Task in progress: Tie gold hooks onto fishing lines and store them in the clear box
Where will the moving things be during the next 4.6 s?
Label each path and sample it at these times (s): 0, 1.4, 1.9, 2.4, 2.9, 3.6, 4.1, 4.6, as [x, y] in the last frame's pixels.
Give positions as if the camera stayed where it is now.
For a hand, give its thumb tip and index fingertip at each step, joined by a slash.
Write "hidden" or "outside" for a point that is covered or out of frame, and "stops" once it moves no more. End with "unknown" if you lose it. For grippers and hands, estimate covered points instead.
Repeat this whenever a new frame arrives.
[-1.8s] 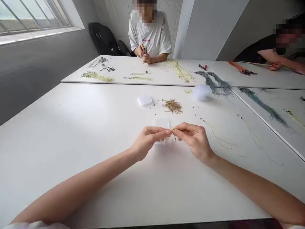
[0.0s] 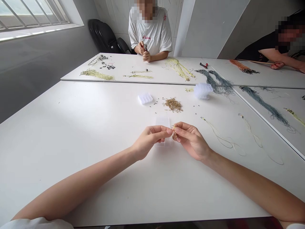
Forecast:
yellow fishing line with gold hook: [173, 132] [173, 129] [173, 129] [174, 128] [174, 129] [179, 124] [171, 129] [171, 129]
left hand: [171, 133]/[172, 137] [173, 133]/[172, 144] [173, 132]/[169, 145] [173, 133]/[174, 142] [172, 132]/[171, 144] [168, 125]/[165, 134] [171, 130]/[171, 134] [172, 130]/[172, 134]
right hand: [176, 129]/[175, 131] [176, 129]/[176, 133] [176, 132]/[173, 132] [176, 130]/[175, 131] [174, 131]/[172, 132] [180, 122]/[179, 125] [173, 134]/[171, 135] [171, 136]/[168, 136]

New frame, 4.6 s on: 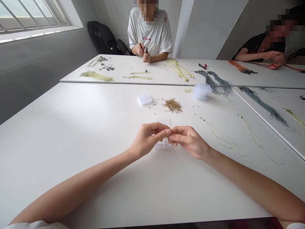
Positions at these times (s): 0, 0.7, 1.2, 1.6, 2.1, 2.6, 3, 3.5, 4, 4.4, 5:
left hand: [172, 131]/[171, 135] [169, 128]/[171, 132] [170, 132]/[172, 131] [170, 133]/[172, 133] [170, 130]/[170, 136] [171, 131]/[172, 136] [170, 131]/[171, 136] [166, 127]/[168, 131] [167, 133]/[172, 134] [167, 132]/[170, 137] [171, 130]/[176, 133]
right hand: [171, 137]/[168, 137] [174, 131]/[172, 132] [172, 131]/[172, 134] [171, 135]/[169, 135] [171, 135]/[170, 136] [174, 130]/[175, 133] [174, 130]/[174, 132] [171, 136]/[172, 138] stops

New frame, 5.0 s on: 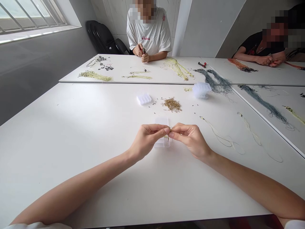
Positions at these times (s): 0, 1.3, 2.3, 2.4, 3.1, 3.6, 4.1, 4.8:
yellow fishing line with gold hook: [169, 132] [172, 131] [174, 127] stops
left hand: [170, 130]/[175, 131] [169, 129]/[166, 135] [172, 131]/[177, 136] [172, 132]/[177, 138] [172, 132]/[173, 140] [172, 132]/[174, 140] [171, 132]/[175, 139] [171, 133]/[170, 144]
right hand: [170, 134]/[169, 136] [172, 135]/[171, 135] [175, 130]/[177, 134] [175, 130]/[177, 134] [174, 130]/[175, 134] [174, 132]/[173, 132] [175, 129]/[175, 133] [175, 128]/[175, 130]

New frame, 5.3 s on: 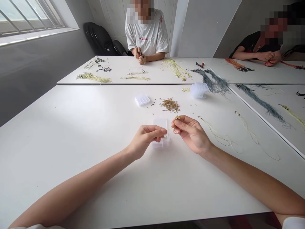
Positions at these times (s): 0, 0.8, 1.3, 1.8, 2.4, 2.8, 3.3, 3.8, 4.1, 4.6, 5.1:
yellow fishing line with gold hook: [175, 122] [175, 123] [173, 124] [168, 132] [170, 126] [170, 126] [170, 126] [168, 128] [169, 127] [172, 139] [172, 142]
left hand: [166, 131]/[165, 138] [169, 137]/[169, 143] [166, 129]/[165, 133] [166, 131]/[169, 132] [168, 131]/[170, 134] [169, 133]/[169, 143] [169, 134]/[168, 144] [167, 133]/[166, 143] [169, 135]/[166, 145] [168, 140]/[175, 133] [169, 143]/[176, 144]
right hand: [176, 122]/[178, 124] [176, 123]/[177, 125] [175, 124]/[176, 126] [169, 134]/[169, 135] [171, 128]/[172, 131] [170, 129]/[171, 133] [170, 130]/[171, 133] [170, 130]/[167, 131] [169, 131]/[169, 136] [172, 142]/[172, 146] [174, 148]/[173, 149]

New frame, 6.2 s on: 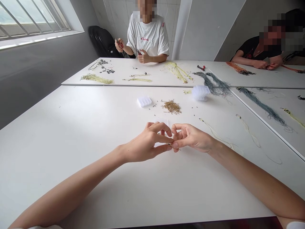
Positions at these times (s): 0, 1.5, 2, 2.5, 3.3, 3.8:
yellow fishing line with gold hook: [172, 144] [168, 136] [168, 136] [168, 136] [169, 137] [169, 134]
left hand: [171, 147]/[178, 149] [168, 138]/[166, 140] [168, 138]/[166, 141] [168, 138]/[166, 141] [168, 138]/[166, 143] [166, 134]/[169, 138]
right hand: [174, 147]/[176, 138] [170, 138]/[167, 139] [172, 135]/[169, 139] [174, 136]/[170, 140] [175, 137]/[171, 141] [172, 128]/[168, 138]

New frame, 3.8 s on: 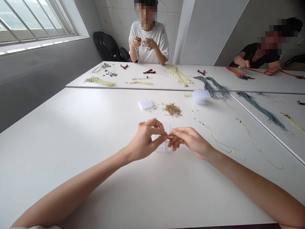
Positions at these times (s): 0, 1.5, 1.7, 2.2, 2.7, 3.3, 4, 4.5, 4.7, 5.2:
yellow fishing line with gold hook: [170, 137] [164, 140] [164, 142] [164, 143] [164, 143] [163, 144] [163, 143] [161, 145] stops
left hand: [168, 136]/[170, 140] [163, 141]/[163, 147] [162, 142]/[163, 149] [161, 143]/[161, 149] [162, 143]/[161, 150] [161, 142]/[160, 149] [161, 143]/[160, 146] [158, 143]/[157, 146] [156, 145]/[154, 150] [154, 140]/[158, 142]
right hand: [173, 130]/[169, 141] [170, 145]/[166, 145] [172, 146]/[166, 146] [171, 146]/[167, 148] [168, 143]/[166, 148] stops

